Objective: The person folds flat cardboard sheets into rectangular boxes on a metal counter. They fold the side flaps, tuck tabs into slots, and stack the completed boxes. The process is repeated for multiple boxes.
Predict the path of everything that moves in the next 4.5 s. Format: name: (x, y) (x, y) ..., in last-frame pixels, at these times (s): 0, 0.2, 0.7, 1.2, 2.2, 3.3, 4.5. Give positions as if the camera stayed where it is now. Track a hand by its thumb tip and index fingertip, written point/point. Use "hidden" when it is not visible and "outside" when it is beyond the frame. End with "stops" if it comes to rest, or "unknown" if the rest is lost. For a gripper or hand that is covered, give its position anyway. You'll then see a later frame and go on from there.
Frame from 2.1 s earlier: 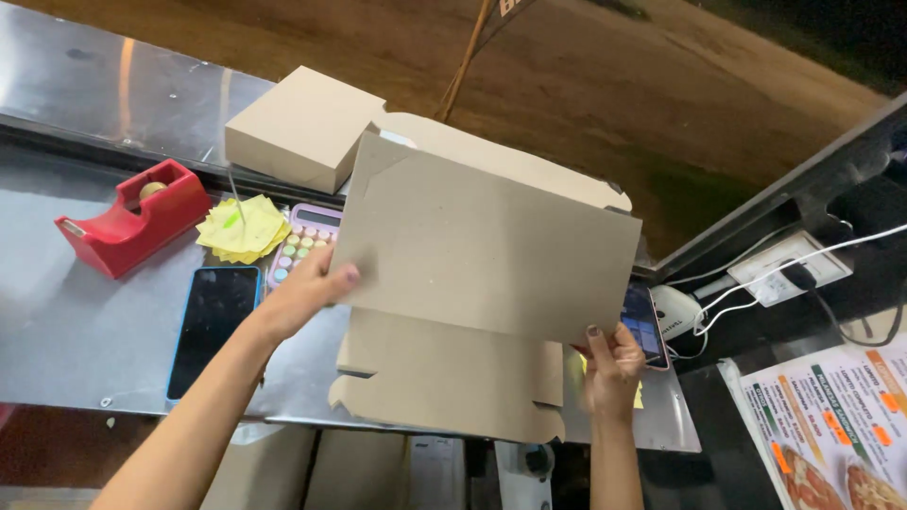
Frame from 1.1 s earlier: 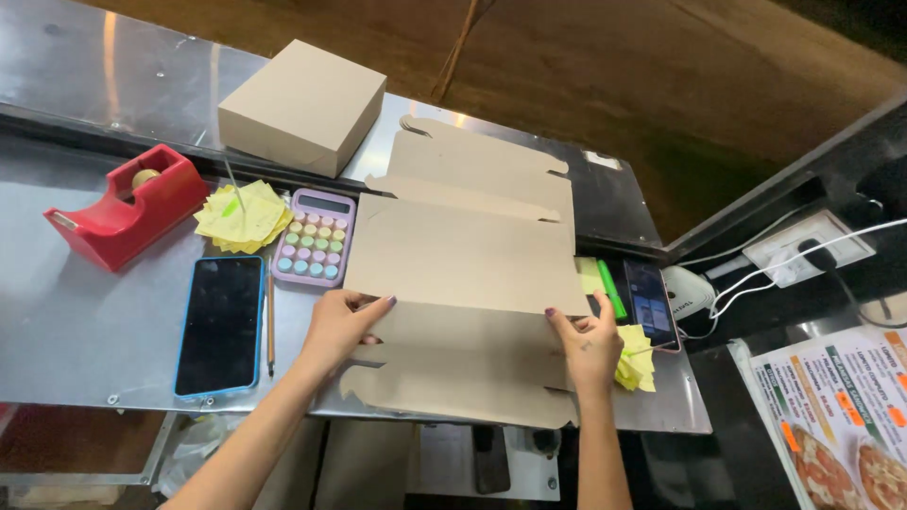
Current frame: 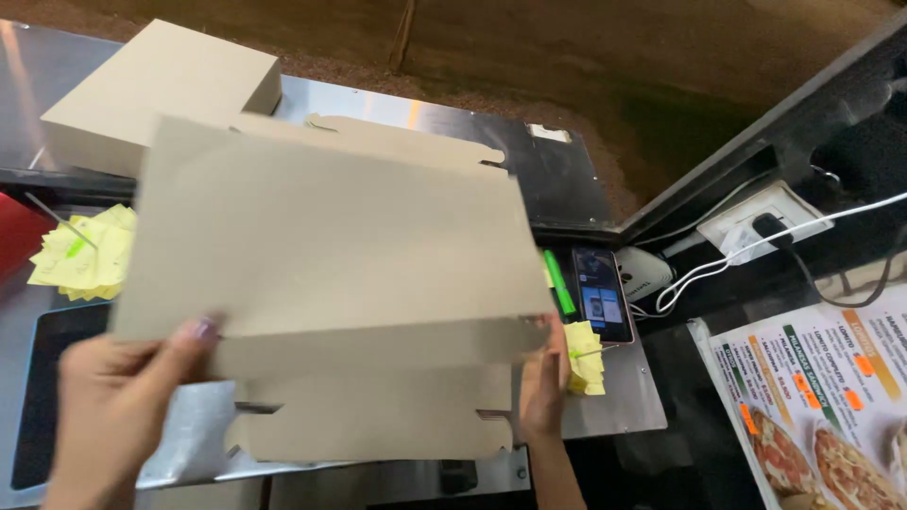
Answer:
brown cardboard box blank: (333, 241) (375, 149) (382, 154) (371, 279) (377, 279) (369, 288) (308, 317)
left hand: (211, 328)/(222, 317) (132, 212)/(133, 248) (372, 188)/(382, 171) (348, 465)/(337, 419) (343, 404)/(336, 379) (332, 463)/(330, 450) (413, 207)/(424, 172)
right hand: (543, 346)/(550, 321) (501, 309)/(505, 268) (539, 280)/(534, 234) (367, 427)/(365, 417) (437, 337)/(437, 306) (380, 129)/(379, 101) (503, 283)/(504, 272)

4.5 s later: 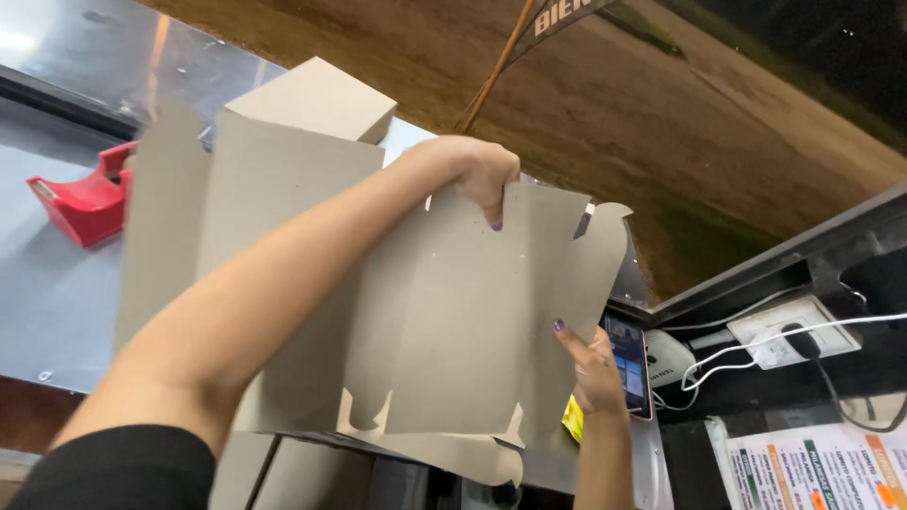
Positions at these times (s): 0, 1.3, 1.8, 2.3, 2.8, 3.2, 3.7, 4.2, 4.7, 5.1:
brown cardboard box blank: (383, 305) (287, 273) (287, 273) (498, 177) (607, 219) (512, 300) (481, 314) (479, 315) (484, 317) (479, 331)
left hand: (496, 234)/(509, 210) (484, 316)/(468, 277) (480, 314)/(464, 277) (472, 51)/(456, 77) (411, 50)/outside (381, 207)/(395, 224) (329, 232)/(358, 233) (345, 236)/(365, 260) (334, 245)/(347, 277) (373, 256)/(388, 206)
right hand: (554, 317)/(556, 309) (523, 306)/(506, 295) (521, 303)/(505, 280) (644, 380)/(578, 310) (724, 165)/(737, 129) (500, 204)/(501, 204) (399, 246)/(398, 184) (406, 200)/(424, 223) (456, 196)/(467, 228) (415, 261)/(434, 217)

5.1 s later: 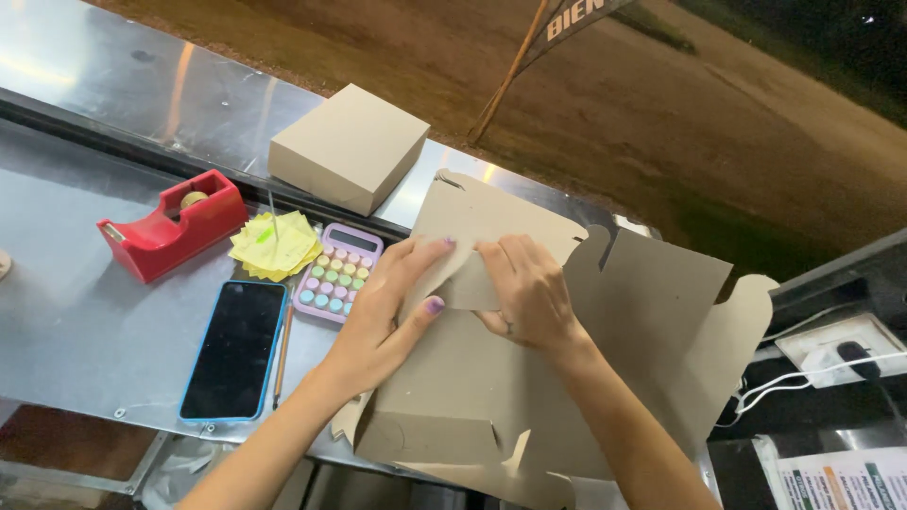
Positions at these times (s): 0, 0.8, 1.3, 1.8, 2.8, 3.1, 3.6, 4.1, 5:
brown cardboard box blank: (539, 368) (540, 369) (545, 362) (545, 362) (506, 325) (511, 338) (507, 343) (538, 368) (522, 359)
left hand: (438, 299)/(449, 248) (435, 277)/(416, 294) (418, 307)/(426, 228) (440, 289)/(451, 273) (324, 183)/(350, 183) (319, 182)/(353, 185) (447, 292)/(421, 212) (536, 296)/(557, 256) (510, 297)/(529, 268)
right hand: (465, 293)/(484, 249) (495, 287)/(491, 258) (504, 293)/(506, 257) (491, 279)/(490, 258) (605, 275)/(582, 273) (533, 300)/(583, 257) (568, 311)/(596, 270) (582, 304)/(608, 271) (596, 310)/(611, 259)

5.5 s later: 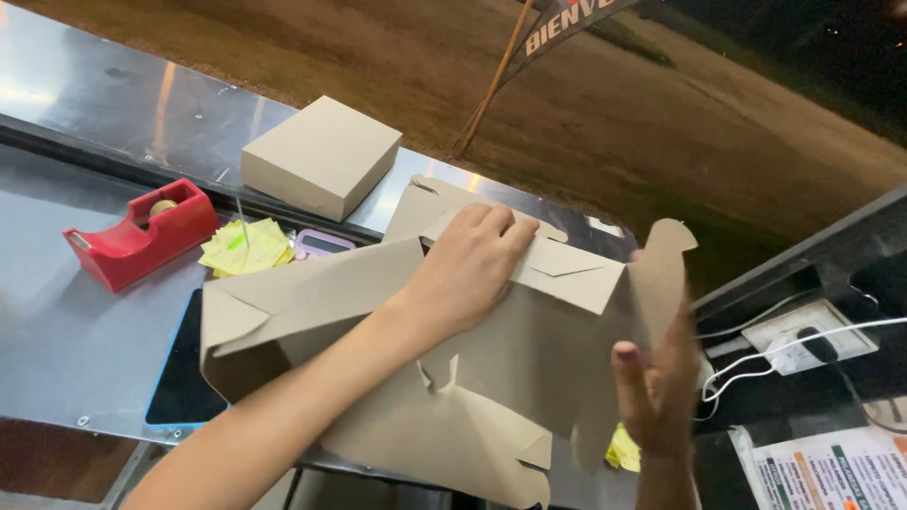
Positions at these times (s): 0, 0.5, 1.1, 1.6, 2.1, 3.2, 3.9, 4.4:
brown cardboard box blank: (475, 337) (480, 341) (473, 337) (468, 331) (495, 272) (520, 392) (519, 390) (515, 379)
left hand: (505, 257)/(527, 242) (529, 257)/(553, 233) (509, 267)/(546, 236) (513, 255)/(542, 236) (405, 151)/(403, 135) (430, 310)/(433, 245) (427, 299)/(415, 285) (392, 313)/(410, 267)
right hand: (613, 345)/(653, 276) (661, 337)/(621, 308) (648, 332)/(612, 294) (591, 321)/(600, 273) (606, 265)/(629, 265) (445, 295)/(460, 248) (430, 302)/(435, 253) (550, 367)/(588, 293)

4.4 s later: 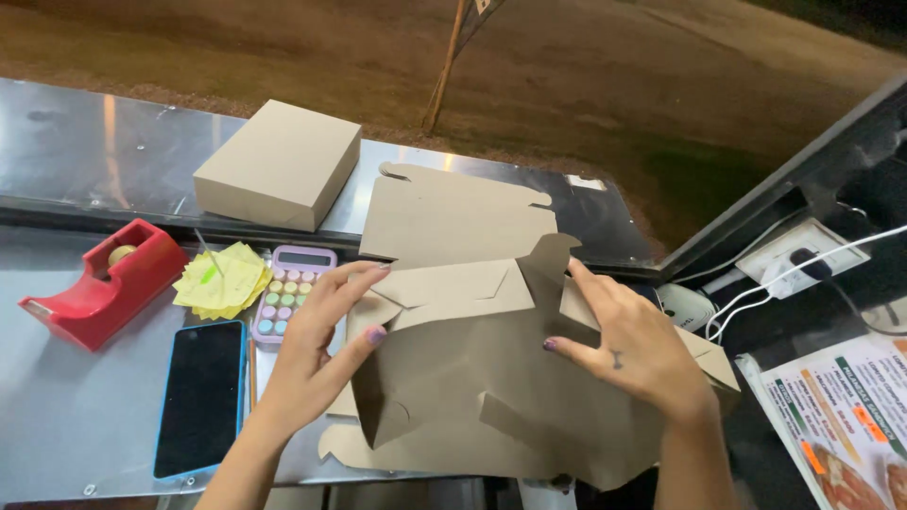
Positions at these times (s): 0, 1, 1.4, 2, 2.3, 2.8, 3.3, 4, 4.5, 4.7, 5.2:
brown cardboard box blank: (517, 361) (523, 364) (521, 356) (475, 289) (477, 302) (469, 354) (467, 344) (294, 113) (286, 119) (289, 124) (209, 118)
closed brown cardboard box: (278, 163) (278, 163) (278, 163) (278, 163) (278, 163) (278, 163) (278, 163) (278, 163) (278, 163) (278, 163) (199, 192)
left hand: (378, 324)/(388, 273) (470, 374)/(472, 333) (422, 333)/(416, 288) (368, 229)/(368, 255) (377, 262)/(380, 263) (347, 333)/(354, 304) (402, 384)/(382, 376) (292, 174)/(300, 196) (270, 138)/(272, 209) (328, 130)/(312, 136) (312, 146)/(308, 131)
right hand: (551, 343)/(576, 260) (554, 343)/(522, 276) (636, 376)/(594, 290) (566, 277)/(672, 212) (558, 309)/(559, 301) (575, 350)/(573, 327) (547, 374)/(549, 401) (545, 344)/(541, 311) (551, 375)/(550, 361) (558, 389)/(562, 372) (544, 400)/(560, 376)

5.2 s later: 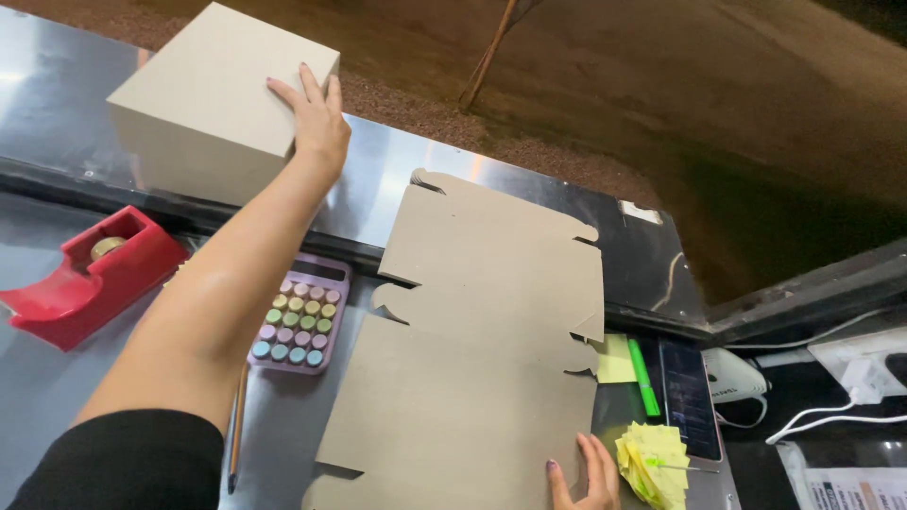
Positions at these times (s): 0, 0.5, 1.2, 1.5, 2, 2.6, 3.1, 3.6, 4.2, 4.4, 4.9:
brown cardboard box blank: (224, 92) (211, 134) stops
brown cardboard box blank: (475, 354) (475, 354) (475, 354) (475, 354) (475, 354) (476, 363) (478, 349) (476, 342) (486, 380) (488, 389) (476, 342)
closed brown cardboard box: (206, 173) (223, 184) stops
left hand: (339, 135)/(336, 116) (271, 391)/(229, 365) (218, 401)/(146, 353) (259, 394)/(197, 345) (409, 447)/(367, 392) outside/(447, 482) (452, 423)/(450, 421) (406, 414)/(413, 366) (352, 401)/(398, 391) (362, 439)/(390, 411) (394, 348)/(358, 347)
right hand: (554, 463)/(577, 438) (555, 453)/(576, 431) (565, 482)/(585, 450) (567, 472)/(585, 442) (566, 459)/(589, 421) (593, 442)/(605, 406) (498, 441)/(510, 444) (493, 478)/(505, 411) outside/(641, 508) (621, 466)/(618, 433) (523, 370)/(565, 341)

